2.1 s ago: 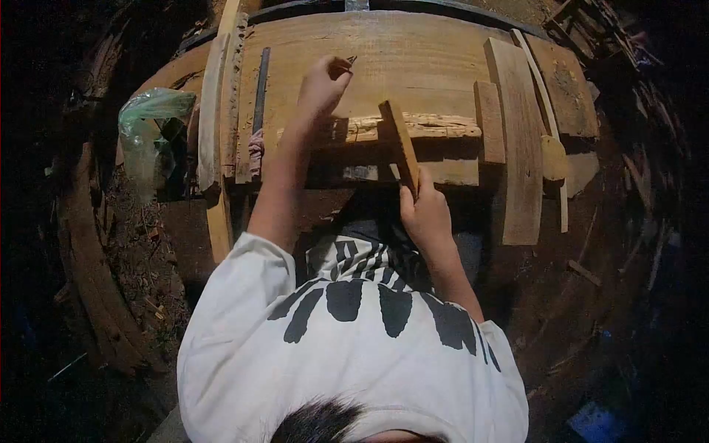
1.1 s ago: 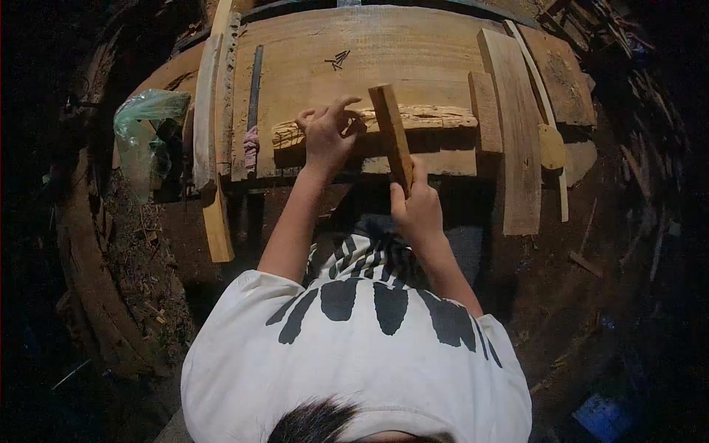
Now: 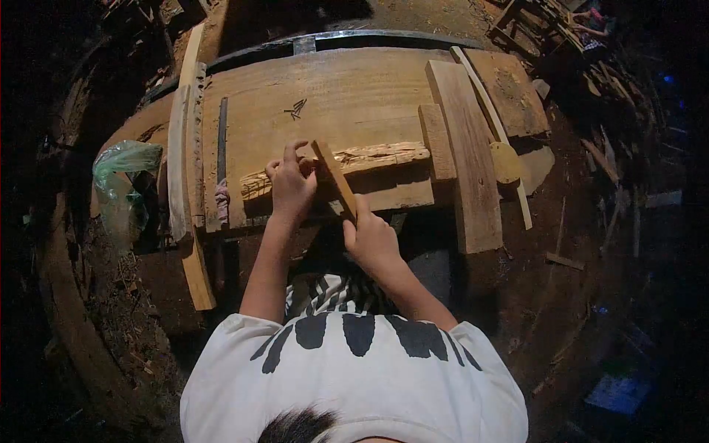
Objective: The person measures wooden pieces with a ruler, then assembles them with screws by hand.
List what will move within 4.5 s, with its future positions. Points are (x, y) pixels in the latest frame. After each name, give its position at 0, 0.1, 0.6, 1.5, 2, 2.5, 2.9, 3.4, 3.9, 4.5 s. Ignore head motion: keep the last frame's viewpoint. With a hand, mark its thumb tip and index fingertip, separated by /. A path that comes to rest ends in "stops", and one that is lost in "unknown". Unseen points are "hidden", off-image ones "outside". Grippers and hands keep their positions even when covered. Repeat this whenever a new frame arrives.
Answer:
short brown wooden block: (335, 181) (337, 179) (351, 173) (356, 174) (330, 179) (332, 172) (354, 168) (379, 174) (390, 178) (393, 178)
small dark screw: hidden hidden hidden hidden hidden hidden hidden hidden (287, 119) (307, 158)
left hand: (314, 169)/(305, 143) (314, 169)/(306, 143) (322, 169)/(309, 143) (311, 169)/(305, 165) (310, 170)/(303, 166) (313, 169)/(307, 169) (312, 168)/(304, 166) (287, 113)/(281, 104) (281, 126)/(283, 121) (301, 158)/(297, 161)
right hand: (349, 225)/(358, 195) (348, 224)/(358, 195) (357, 216)/(369, 190) (359, 207)/(369, 189) (342, 225)/(353, 189) (343, 219)/(352, 181) (358, 208)/(371, 178) (381, 207)/(390, 188) (391, 199)/(395, 183) (392, 203)/(393, 187)

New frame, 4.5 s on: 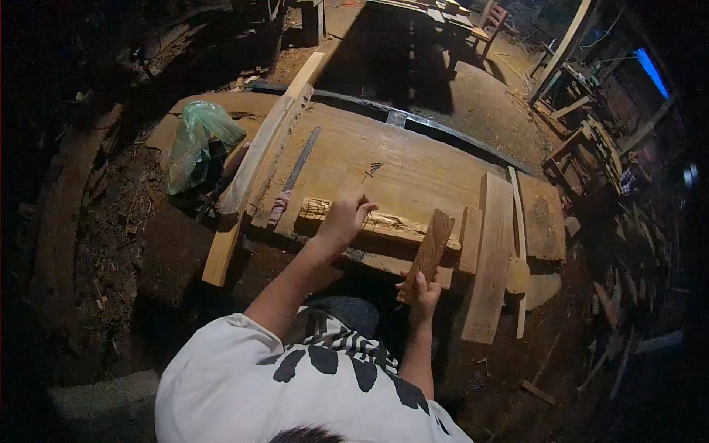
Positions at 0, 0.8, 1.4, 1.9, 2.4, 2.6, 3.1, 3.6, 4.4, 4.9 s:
short brown wooden block: (428, 254) (427, 256) (427, 259) (427, 257) (427, 258) (427, 257) (392, 229) (396, 222) (400, 228) (399, 228)
small dark screw: (373, 207) (378, 219) (381, 211) (387, 215) (385, 217) (386, 219) (386, 219) (386, 218) hidden hidden
left hand: (370, 205)/(365, 206) (377, 218)/(377, 216) (382, 211)/(379, 206) (387, 214)/(384, 212) (382, 218)/(384, 216) (384, 219)/(383, 216) (383, 220)/(380, 214) (380, 217)/(378, 212) (379, 229)/(383, 214) (379, 228)/(385, 213)
right hand: (419, 273)/(424, 262) (422, 273)/(425, 265) (419, 275)/(422, 266) (419, 275)/(422, 266) (420, 274)/(423, 264) (419, 273)/(422, 264) (392, 269)/(407, 238) (391, 262)/(408, 233) (395, 263)/(413, 238) (394, 262)/(412, 240)

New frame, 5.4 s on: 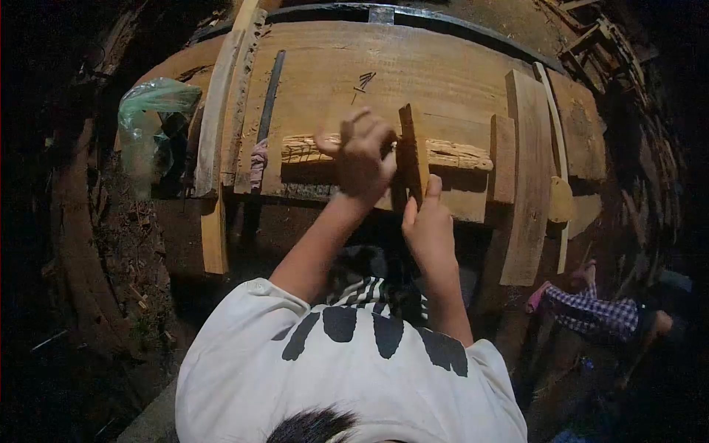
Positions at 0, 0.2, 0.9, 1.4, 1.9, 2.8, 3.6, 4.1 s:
short brown wooden block: (414, 154) (416, 154) (416, 160) (411, 161) (412, 162) (411, 160) (413, 159) (430, 167)
left hand: (386, 146)/(391, 136) (379, 149)/(382, 135) (382, 152)/(386, 143) (378, 155)/(385, 145) (383, 153)/(386, 147) (380, 152)/(387, 145) (378, 113)/(370, 105) (355, 95)/(348, 95)
right hand: (412, 200)/(431, 177) (415, 198)/(433, 178) (414, 204)/(431, 182) (413, 209)/(430, 181) (412, 209)/(428, 185) (414, 207)/(429, 183) (415, 205)/(429, 182) (432, 194)/(432, 188)

